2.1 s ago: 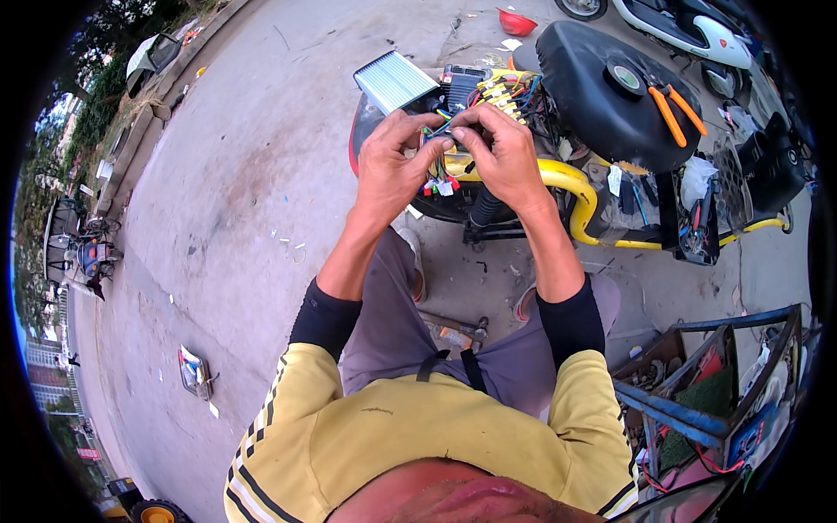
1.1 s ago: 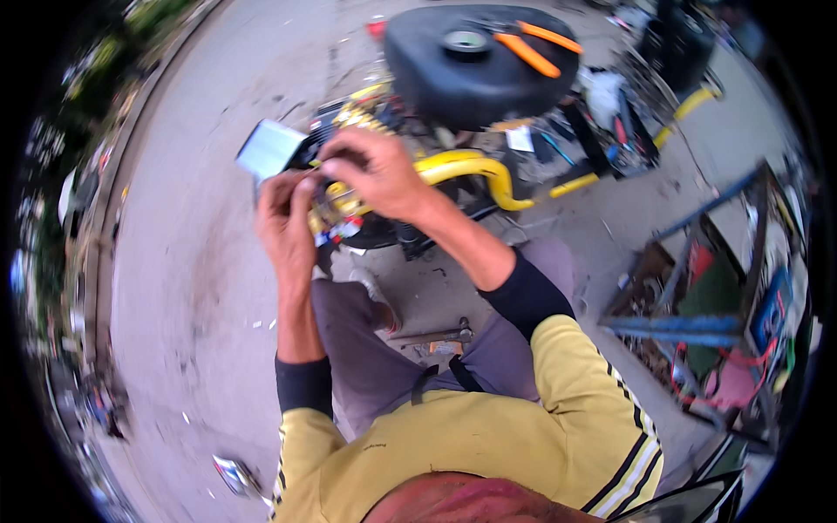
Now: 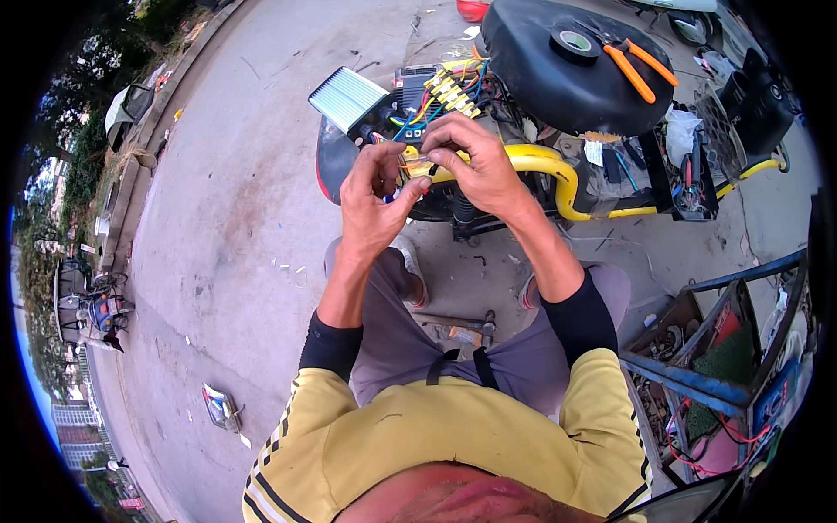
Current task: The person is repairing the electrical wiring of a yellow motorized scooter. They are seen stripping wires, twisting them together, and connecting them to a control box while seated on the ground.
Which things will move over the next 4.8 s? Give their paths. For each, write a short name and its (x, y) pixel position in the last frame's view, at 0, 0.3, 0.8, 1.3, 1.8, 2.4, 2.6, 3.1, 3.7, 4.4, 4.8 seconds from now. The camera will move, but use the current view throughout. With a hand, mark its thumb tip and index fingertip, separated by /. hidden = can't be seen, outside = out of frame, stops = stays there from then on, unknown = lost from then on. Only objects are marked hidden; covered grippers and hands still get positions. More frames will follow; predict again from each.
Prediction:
small white printed card: (594, 153) (594, 153) (597, 150) (589, 166) (646, 162) (648, 181) stops
bundle of multicolored wires with connectors: (405, 175) (402, 175) (399, 167) (389, 170) (397, 166) stops
left hand: (417, 173)/(400, 151) (396, 163)/(397, 161) (394, 157)/(395, 158) (379, 178)/(378, 176) (387, 164)/(390, 162) stops
right hand: (432, 156)/(429, 149) (420, 159)/(420, 152) (607, 161)/(606, 150) (592, 144)/(593, 122) (661, 174)/(665, 169) (660, 198)/(669, 189) stops

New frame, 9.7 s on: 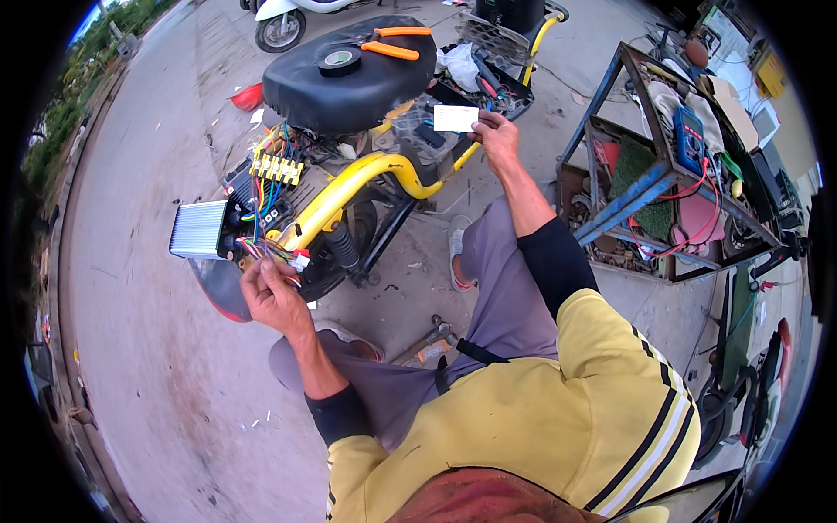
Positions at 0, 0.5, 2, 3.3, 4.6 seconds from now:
small white printed card: (455, 119) (441, 126) (429, 140) stops
right hand: (473, 123)/(475, 113) (457, 133)/(458, 124) (444, 148)/(449, 141) (442, 148)/(448, 137) (457, 127)/(459, 122)

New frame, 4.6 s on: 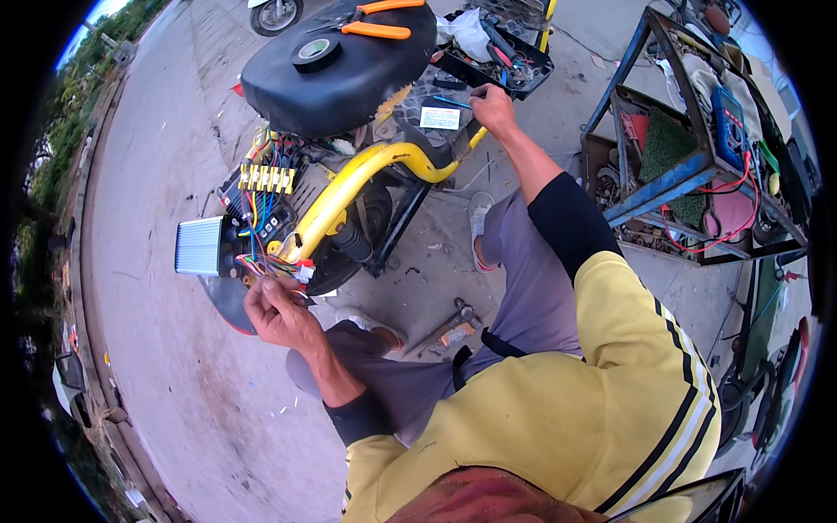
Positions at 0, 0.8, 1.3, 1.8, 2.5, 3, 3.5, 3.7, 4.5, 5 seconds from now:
bundle of multicolored wires with connectors: (275, 271) (286, 270) (262, 266) (253, 268) (251, 272) (260, 275) (258, 273) (258, 272) (252, 269) (246, 265)
left hand: (266, 281)/(267, 279) (262, 266)/(267, 259) (245, 276)/(250, 270) (252, 283)/(251, 276) (247, 288)/(242, 282) (254, 287)/(248, 286) (262, 293)/(253, 286) (264, 302)/(257, 286) (252, 287)/(253, 290) (248, 291)/(253, 300)
right hand: (473, 100)/(475, 94) (318, 268)/(306, 246) (267, 276)/(266, 263) (267, 277)/(265, 262) (261, 275)/(259, 265) (269, 282)/(267, 258) (265, 279)/(264, 260) (268, 280)/(266, 262) (269, 287)/(270, 278) (265, 287)/(267, 277)

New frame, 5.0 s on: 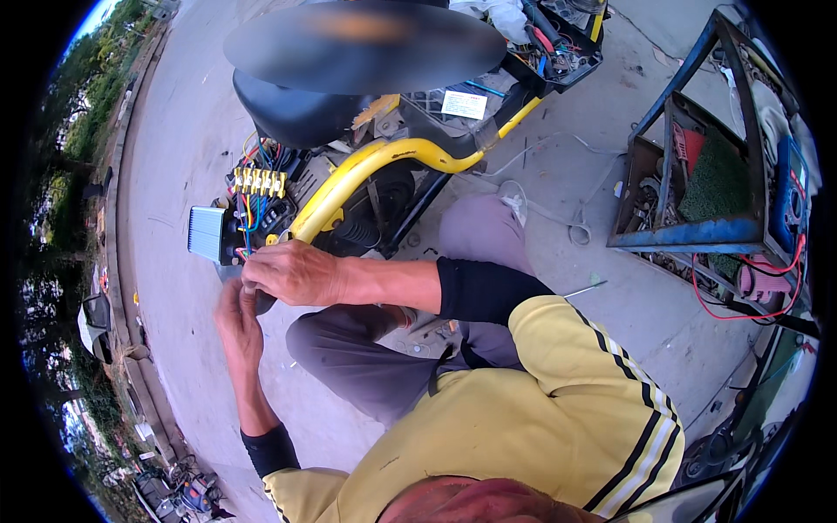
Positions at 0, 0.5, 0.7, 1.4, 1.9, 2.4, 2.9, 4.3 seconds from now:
right hand: (257, 284)/(257, 278) (257, 283)/(259, 274) (256, 283)/(258, 272) (254, 279)/(262, 267) (257, 275)/(258, 261) stops

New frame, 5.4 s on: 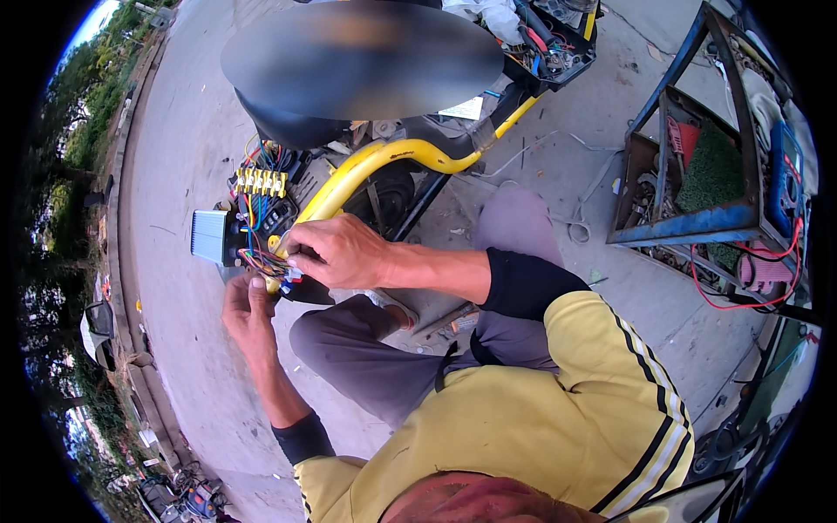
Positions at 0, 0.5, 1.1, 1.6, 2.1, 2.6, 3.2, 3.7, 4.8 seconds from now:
left hand: (253, 275)/(260, 281) (277, 300)/(278, 303) (313, 290)/(305, 287) (314, 256)/(294, 248) (300, 254)/(295, 250) (305, 259)/(299, 255) (302, 259)/(298, 259) (303, 261)/(297, 263) (295, 262)/(291, 251)
right hand: (293, 260)/(298, 249) (306, 256)/(315, 244) (323, 221)/(326, 213) (312, 232)/(296, 227) (303, 236)/(293, 234) stops

